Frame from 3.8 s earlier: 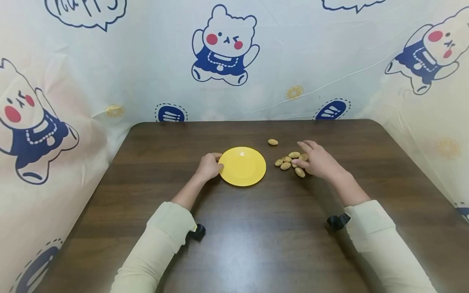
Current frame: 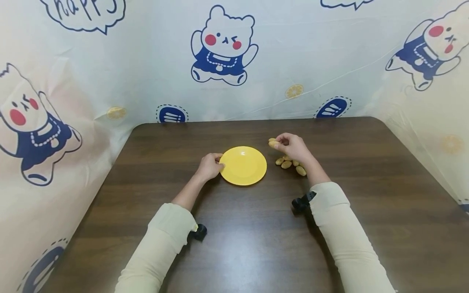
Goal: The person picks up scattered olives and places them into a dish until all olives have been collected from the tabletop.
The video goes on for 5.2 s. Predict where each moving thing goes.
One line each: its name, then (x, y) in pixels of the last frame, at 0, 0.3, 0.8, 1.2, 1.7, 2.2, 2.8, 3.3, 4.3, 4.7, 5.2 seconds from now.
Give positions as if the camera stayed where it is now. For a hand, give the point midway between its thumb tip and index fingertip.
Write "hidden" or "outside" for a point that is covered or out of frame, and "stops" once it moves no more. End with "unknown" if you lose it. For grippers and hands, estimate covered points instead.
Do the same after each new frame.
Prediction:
tan olive: (276, 145) (265, 145) (247, 147) (237, 152) stops
right hand: (269, 143) (259, 144) (241, 147) (231, 152) (229, 154) (231, 154) (247, 146) (262, 138) (266, 139) stops

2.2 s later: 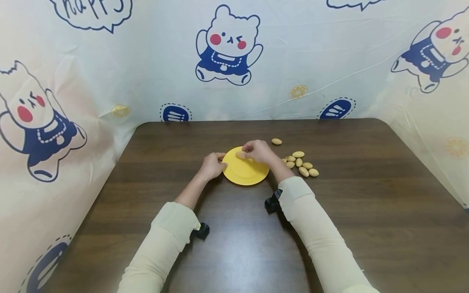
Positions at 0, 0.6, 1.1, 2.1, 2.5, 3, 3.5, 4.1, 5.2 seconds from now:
tan olive: (277, 142) hidden hidden (276, 141) (276, 141) (274, 141) (271, 139) (263, 140) (251, 151)
right hand: (235, 154) (250, 146) (265, 138) (269, 139) (269, 141) (268, 140) (264, 138) (257, 138) (245, 150)

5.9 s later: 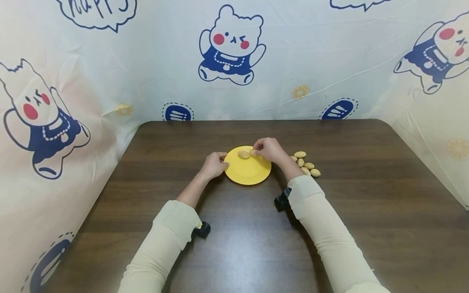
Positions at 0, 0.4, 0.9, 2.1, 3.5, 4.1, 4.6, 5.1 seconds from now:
right hand: (246, 152) (247, 152) (246, 154) (268, 143) (297, 153) stops

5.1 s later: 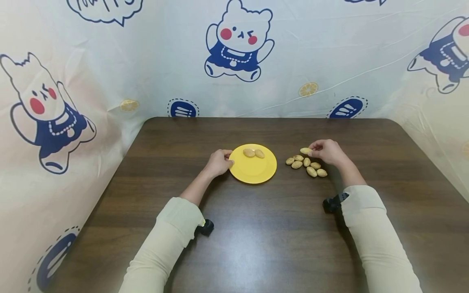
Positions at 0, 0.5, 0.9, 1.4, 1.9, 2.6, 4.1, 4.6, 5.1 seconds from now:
pale yellow-green olive: (306, 151) (301, 148) (290, 147) (275, 148) (260, 152) (247, 156) (245, 162) stops
right hand: (303, 152) (298, 149) (288, 147) (271, 149) (257, 153) (241, 157) (241, 158) (251, 152) (269, 150)

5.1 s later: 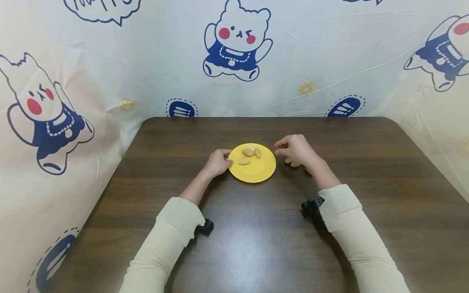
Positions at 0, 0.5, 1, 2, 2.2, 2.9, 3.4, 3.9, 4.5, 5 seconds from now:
tan olive: (321, 171) (321, 171) (321, 171) (321, 171) (321, 171) (320, 169) (316, 165) (307, 164) (296, 161) (283, 157)
right hand: (269, 150) (288, 150) (305, 155) (314, 171) (314, 171) (315, 168) (310, 166) (302, 164) (291, 161) (275, 158)

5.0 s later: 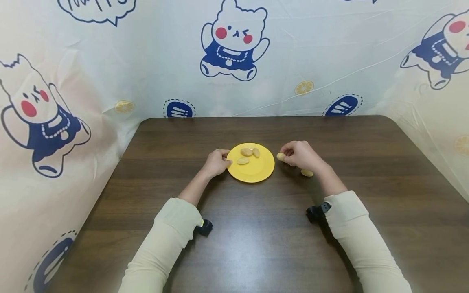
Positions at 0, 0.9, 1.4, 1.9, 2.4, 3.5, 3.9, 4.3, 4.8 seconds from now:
tan olive: (281, 156) (260, 156) (256, 160) stops
right hand: (273, 157) (253, 157) (249, 160) (248, 161) (249, 161) (272, 158) (288, 156) (302, 159) (310, 160)

